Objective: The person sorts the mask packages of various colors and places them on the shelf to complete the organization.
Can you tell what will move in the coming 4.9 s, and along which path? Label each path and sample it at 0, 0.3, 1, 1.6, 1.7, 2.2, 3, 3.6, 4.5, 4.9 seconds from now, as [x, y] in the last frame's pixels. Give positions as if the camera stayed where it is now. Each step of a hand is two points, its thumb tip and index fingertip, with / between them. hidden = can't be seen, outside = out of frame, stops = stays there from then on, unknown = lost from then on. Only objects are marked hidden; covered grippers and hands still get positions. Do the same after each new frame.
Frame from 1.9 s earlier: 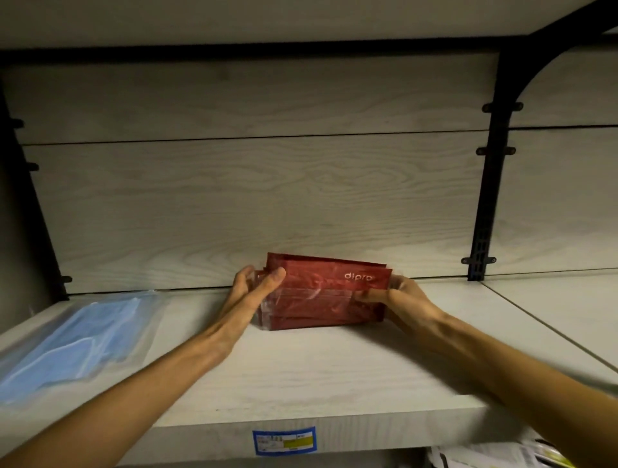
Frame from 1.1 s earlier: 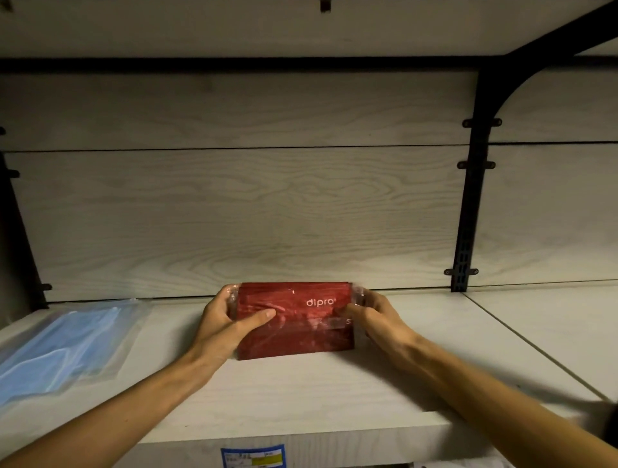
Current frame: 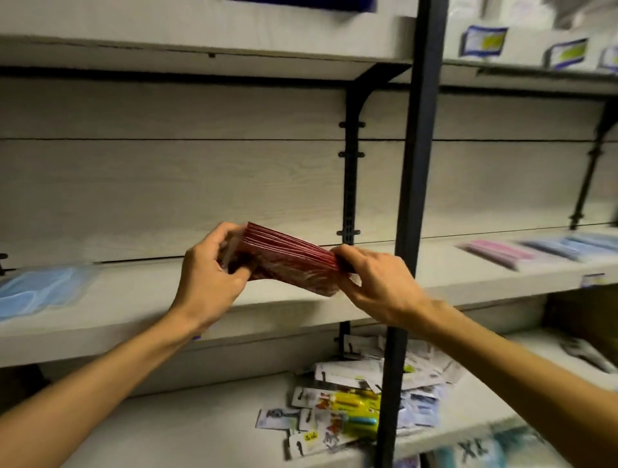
stack of dark red mask packages: [288, 259] [415, 253] [477, 237] [463, 257] [462, 257] [461, 252] [461, 252] [461, 252] hidden hidden
left hand: [250, 267]/[258, 231] [390, 282]/[351, 218] [473, 266]/[464, 259] [455, 268]/[451, 271] [452, 269]/[450, 274] [509, 248]/[489, 244] [530, 251]/[506, 233] [346, 298]/[331, 278] [46, 288]/[9, 281] [9, 283]/outside
right hand: [331, 276]/[327, 251] [469, 280]/[463, 262] [494, 256]/[492, 257] [477, 260]/[483, 272] [474, 260]/[490, 271] [523, 236]/[528, 239] [520, 238]/[510, 223] [376, 338]/[354, 310] [134, 291]/[147, 263] [75, 265]/[89, 291]

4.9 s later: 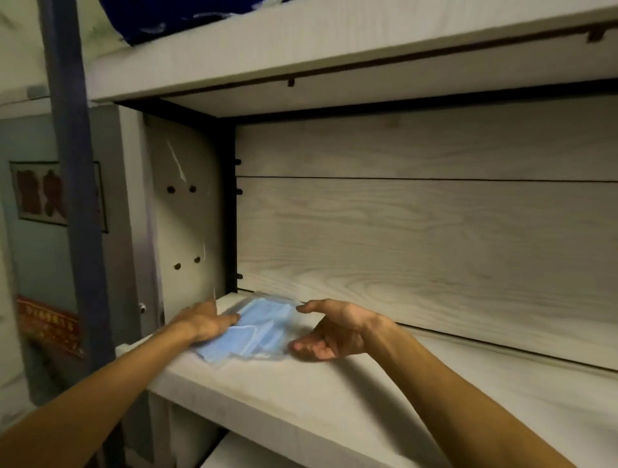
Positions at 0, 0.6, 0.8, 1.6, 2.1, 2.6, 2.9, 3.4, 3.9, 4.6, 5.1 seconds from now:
bunch of plain light blue mask packages: [251, 330] [275, 332] [319, 324] [367, 359] [453, 336] [450, 356] [449, 367] [450, 371] [454, 377] [463, 387] [471, 399]
left hand: [241, 315]/[217, 311] [268, 308]/[257, 320] [273, 291]/[254, 297] [337, 327]/[339, 315] [411, 317]/[416, 300] [403, 343]/[410, 322] [388, 327]/[395, 311] [400, 335]/[399, 314] [403, 342]/[409, 318] [403, 346]/[410, 318] [396, 353]/[414, 324]
right hand: [296, 317]/[300, 349] [290, 326]/[301, 327] [339, 319]/[344, 321] [407, 347]/[411, 344] [532, 326]/[526, 331] [529, 328]/[524, 327] [528, 342]/[517, 347] [540, 346]/[528, 347] [530, 344]/[522, 343] [513, 373]/[537, 381] [536, 400]/[538, 369]

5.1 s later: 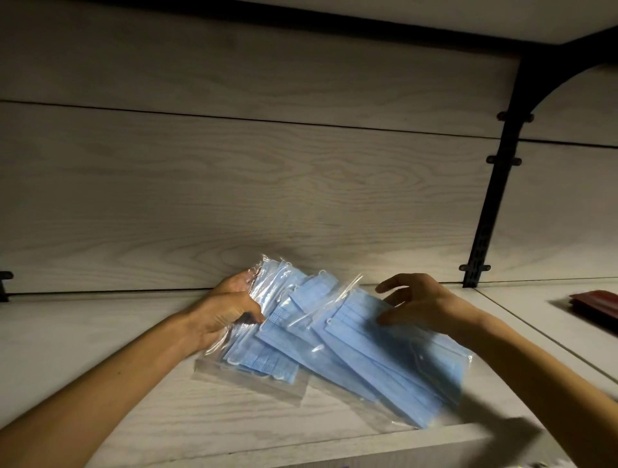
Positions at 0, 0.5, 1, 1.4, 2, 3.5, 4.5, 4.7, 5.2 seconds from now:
bunch of plain light blue mask packages: [333, 343] [326, 335] [319, 335] [325, 334] [330, 332] [312, 296] [315, 303] [308, 319] [325, 314]
left hand: [261, 321]/[276, 286] [282, 304]/[273, 277] [274, 320]/[283, 279] [276, 321]/[286, 275] [278, 317]/[287, 269] [256, 290]/[248, 267] [284, 293]/[271, 253] [277, 293]/[269, 258] [262, 273]/[262, 274]
right hand: [380, 326]/[379, 299] [358, 298]/[348, 285] [354, 283]/[353, 279] [400, 263]/[395, 258] [366, 297]/[369, 296] [393, 281]/[388, 286] [335, 283]/[340, 218] [343, 316]/[350, 294] [380, 289]/[375, 278]

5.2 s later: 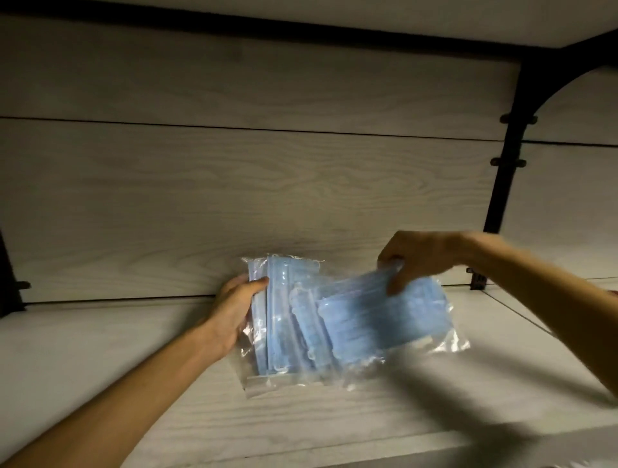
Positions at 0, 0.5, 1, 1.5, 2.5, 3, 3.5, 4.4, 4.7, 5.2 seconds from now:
bunch of plain light blue mask packages: [333, 318] [304, 328] [312, 289] [322, 289] [338, 269] [343, 312] [343, 313] [465, 265] [498, 334] [523, 350]
left hand: [270, 279]/[270, 279] [292, 280]/[302, 281] [295, 286]/[285, 254] [314, 286]/[302, 259] [285, 280]/[278, 263] [324, 316]/[293, 279] [316, 321]/[305, 290] [421, 271]/[384, 278] [470, 349]/[472, 340] [490, 376]/[480, 361]
right hand: [388, 293]/[382, 282] [301, 272]/[287, 259] [338, 284]/[342, 285] [350, 294]/[351, 262] [378, 278]/[385, 266] [394, 309]/[399, 262] [398, 301]/[394, 279] [482, 292]/[479, 289] [511, 339]/[507, 337] [544, 357]/[562, 360]

